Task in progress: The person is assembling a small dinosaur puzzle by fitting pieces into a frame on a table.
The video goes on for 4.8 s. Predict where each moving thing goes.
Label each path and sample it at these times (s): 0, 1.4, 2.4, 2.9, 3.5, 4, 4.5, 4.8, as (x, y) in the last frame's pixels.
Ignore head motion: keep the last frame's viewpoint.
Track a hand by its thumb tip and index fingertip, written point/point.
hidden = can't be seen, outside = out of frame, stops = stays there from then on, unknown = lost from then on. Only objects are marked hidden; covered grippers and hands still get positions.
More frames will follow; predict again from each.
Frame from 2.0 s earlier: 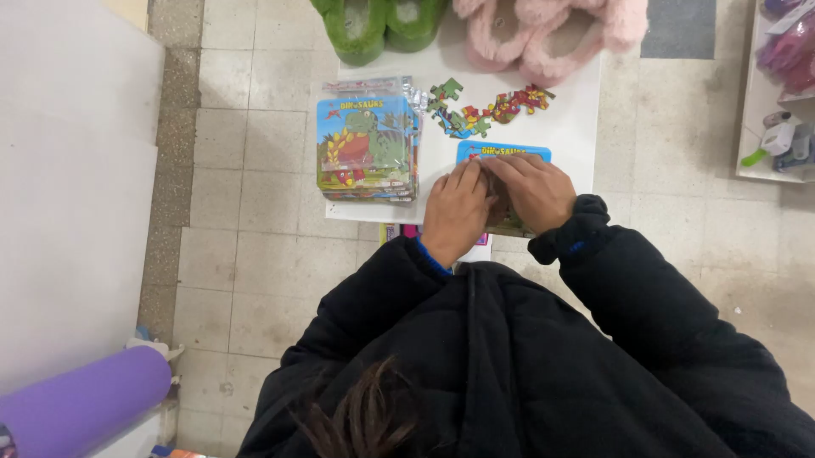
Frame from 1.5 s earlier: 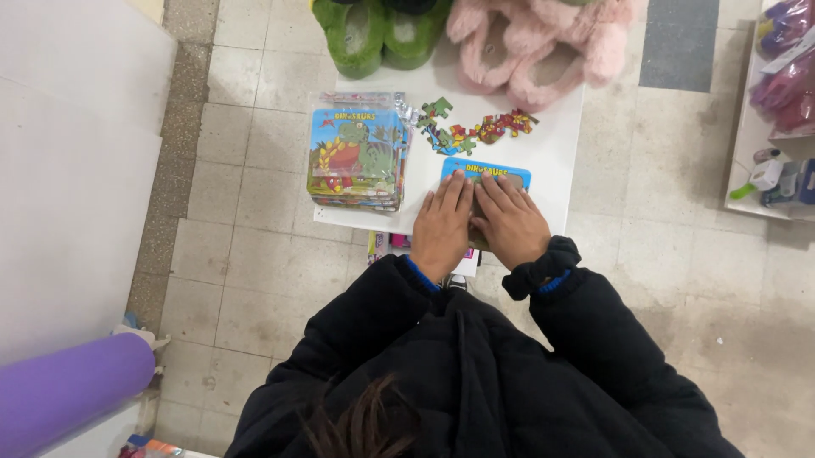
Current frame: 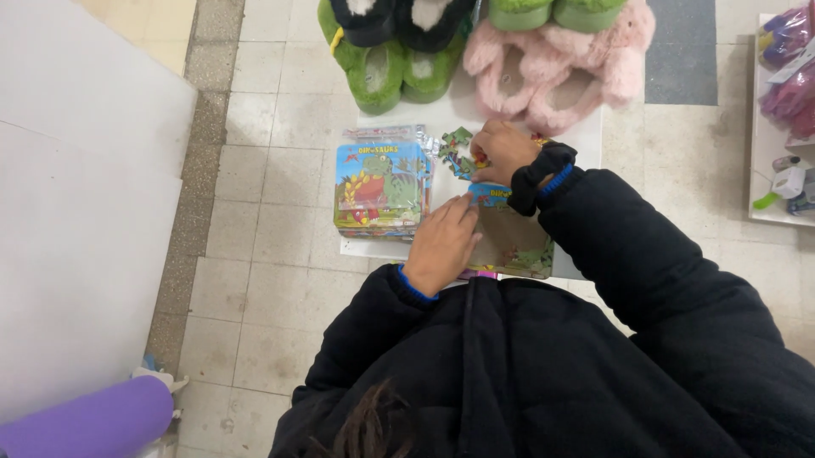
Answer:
yellow, green and red puzzle piece: (481, 160) (496, 225) (506, 238) (497, 196) (486, 148) stops
red puzzle piece: hidden hidden hidden hidden (523, 171) (560, 206) (544, 202) (522, 179)
left hand: (477, 238)/(474, 208) (484, 236)/(486, 209) (494, 240)/(497, 225) (489, 229)/(491, 216) (477, 219)/(481, 209) (488, 234)/(495, 220) stops
right hand: (476, 181)/(477, 154) (537, 220)/(529, 205) (517, 247)/(517, 239) (527, 174)/(522, 157) (530, 176)/(529, 167) (563, 207)/(554, 182) (547, 202)/(535, 188) (530, 176)/(525, 168)

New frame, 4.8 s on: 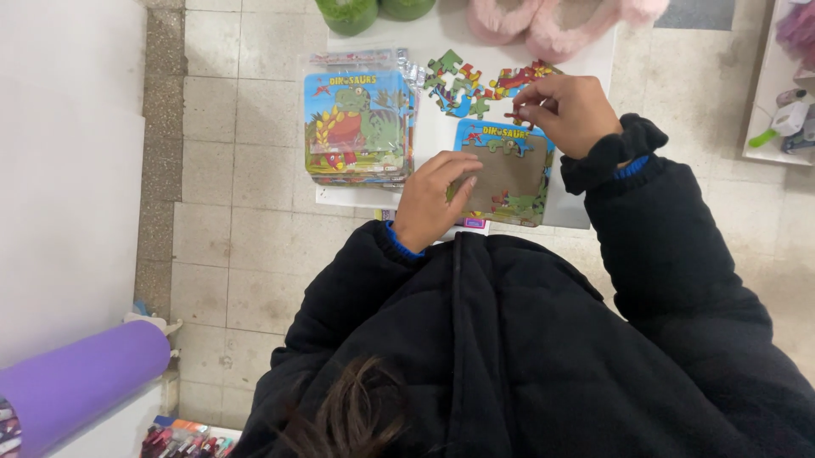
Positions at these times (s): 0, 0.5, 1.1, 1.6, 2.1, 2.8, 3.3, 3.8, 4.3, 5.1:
green puzzle piece: (447, 62) (447, 62) (447, 62) (456, 60) (464, 57) (547, 184) (542, 189) (534, 173) stops
left hand: (471, 182)/(477, 166) (464, 181)/(470, 165) (461, 183)/(465, 169) (465, 186)/(469, 170) (465, 189)/(471, 174) (493, 211)/(491, 193) (500, 217)/(492, 191) (497, 219)/(491, 194) (497, 220)/(490, 194) (499, 214)/(498, 184)
right hand: (527, 111)/(522, 100) (465, 117)/(465, 99) (446, 117)/(451, 100) (460, 73)/(437, 44) (469, 76)/(457, 50) (556, 185)/(549, 172) (555, 187)/(550, 176) (542, 174)/(543, 164) (544, 175)/(543, 169) (530, 182)/(529, 155)

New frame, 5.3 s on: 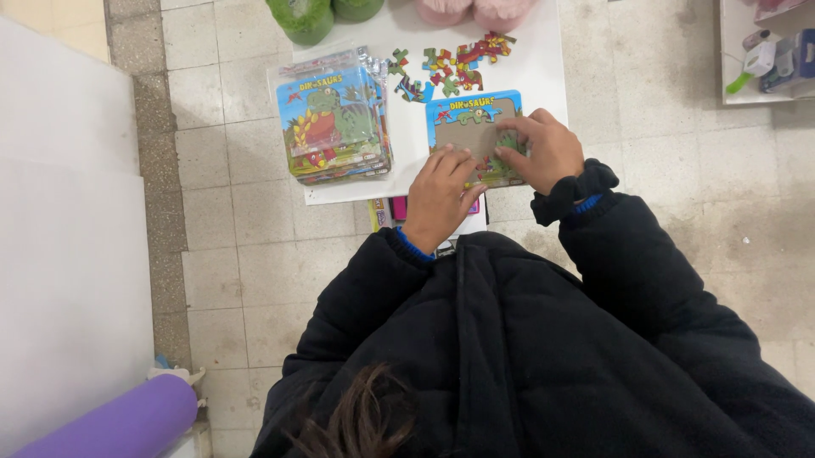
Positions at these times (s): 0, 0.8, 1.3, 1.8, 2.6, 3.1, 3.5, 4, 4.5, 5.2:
red and yellow puzzle piece: (500, 45) (500, 45) (500, 45) (500, 45) (500, 45) (503, 62) (505, 75) (510, 79) (525, 84) (490, 58)
left hand: (482, 191)/(474, 163) (480, 191)/(475, 164) (479, 191)/(472, 166) (481, 191)/(476, 166) (454, 171)/(446, 147) (455, 165)/(437, 136) (452, 164)/(435, 134) (444, 166)/(430, 141) (454, 173)/(445, 150) (468, 184)/(463, 152)
right hand: (500, 153)/(500, 128) (512, 159)/(500, 138) (512, 171)/(509, 161) (520, 171)/(528, 118) (517, 149)/(523, 122) (507, 92)/(491, 64) (507, 88)/(514, 60) (522, 90)/(515, 59) (528, 83)/(529, 70) (491, 51)/(485, 39)

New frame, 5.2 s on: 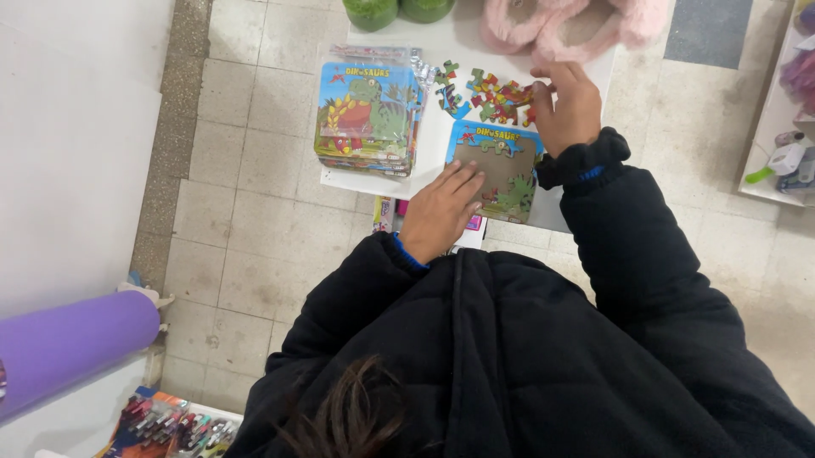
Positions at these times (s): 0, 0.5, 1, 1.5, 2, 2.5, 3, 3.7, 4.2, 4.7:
blue puzzle piece: (460, 111) (460, 111) (460, 111) (460, 111) (462, 108) (464, 105) (466, 102) (552, 150) (533, 140) (530, 147)
left hand: (477, 207)/(481, 175) (475, 208)/(477, 179) (473, 210)/(476, 169) (473, 210)/(474, 170) (470, 209)/(469, 172) (471, 208)/(469, 173) (473, 209)/(470, 173) (494, 197)/(495, 166) (502, 171)/(508, 143) (496, 171)/(504, 145)
right hand: (537, 86)/(535, 73) (507, 122)/(509, 105) (510, 115)/(506, 102) (503, 104)/(505, 87) (455, 116)/(466, 94) (463, 112)/(451, 76) (469, 111)/(457, 73) (555, 153)/(555, 123) (529, 143)/(524, 125) (525, 147)/(528, 137)

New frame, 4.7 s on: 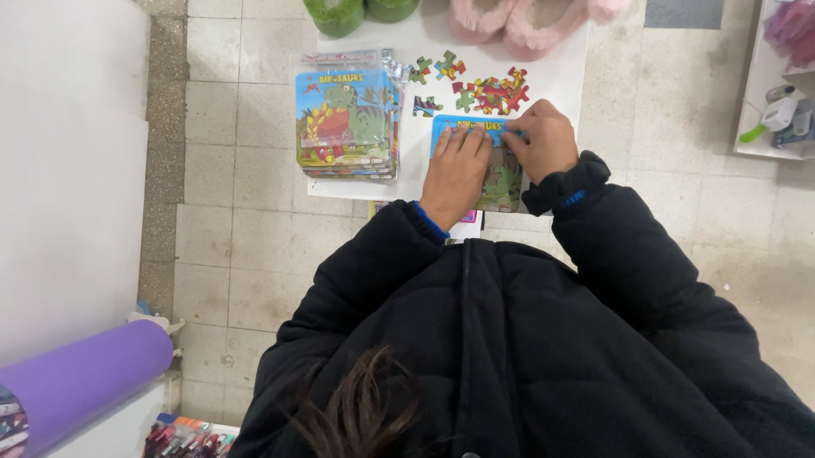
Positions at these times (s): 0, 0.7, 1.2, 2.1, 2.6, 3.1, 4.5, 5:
dark striped puzzle piece: (427, 106) (427, 106) (427, 106) (427, 106) (427, 106) (427, 106) (425, 102) (482, 146)
left hand: (481, 163)/(486, 136) (481, 164)/(485, 137) (478, 164)/(485, 135) (480, 168)/(487, 138) (469, 176)/(466, 150) (455, 165)/(464, 139) (434, 169)/(440, 147) (460, 166)/(467, 134)
right hand: (507, 137)/(508, 126) (505, 149)/(504, 134) (503, 149)/(505, 135) (505, 166)/(505, 137) (493, 185)/(505, 141) (484, 175)/(486, 142) (433, 112)/(423, 81) (498, 150)/(487, 111)

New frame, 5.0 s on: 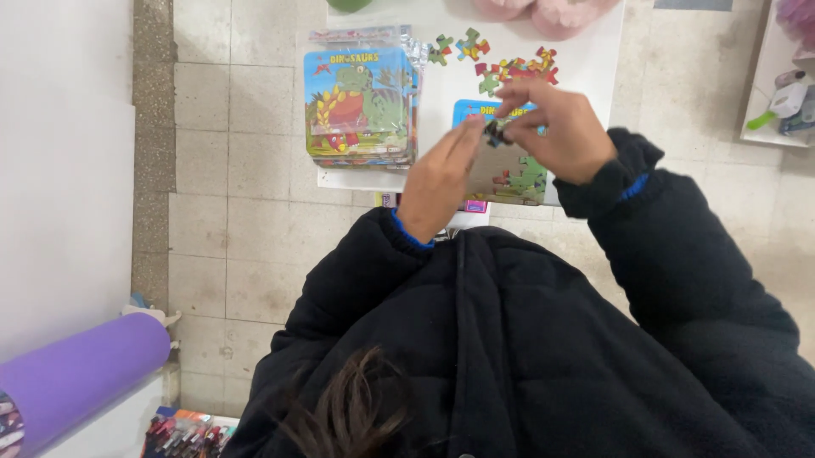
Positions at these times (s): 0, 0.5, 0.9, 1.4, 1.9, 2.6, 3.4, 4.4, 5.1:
dark striped puzzle piece: (497, 132) (519, 167) (511, 163) (523, 166) (506, 173) (504, 173) (503, 98) (470, 81) (470, 81)
left hand: (470, 152)/(480, 117) (500, 176)/(506, 156) (493, 198)/(501, 160) (505, 183)/(507, 151) (495, 180)/(496, 156) (491, 171)/(499, 161) (479, 163)/(483, 153) (471, 164)/(475, 150) (499, 174)/(501, 160)
right hand: (511, 134)/(500, 91) (534, 165)/(531, 142) (521, 155)/(512, 135) (540, 162)/(535, 138) (590, 137)/(574, 125) (530, 180)/(519, 158) (514, 100)/(510, 80) (485, 58)/(471, 22) (519, 82)/(525, 36)

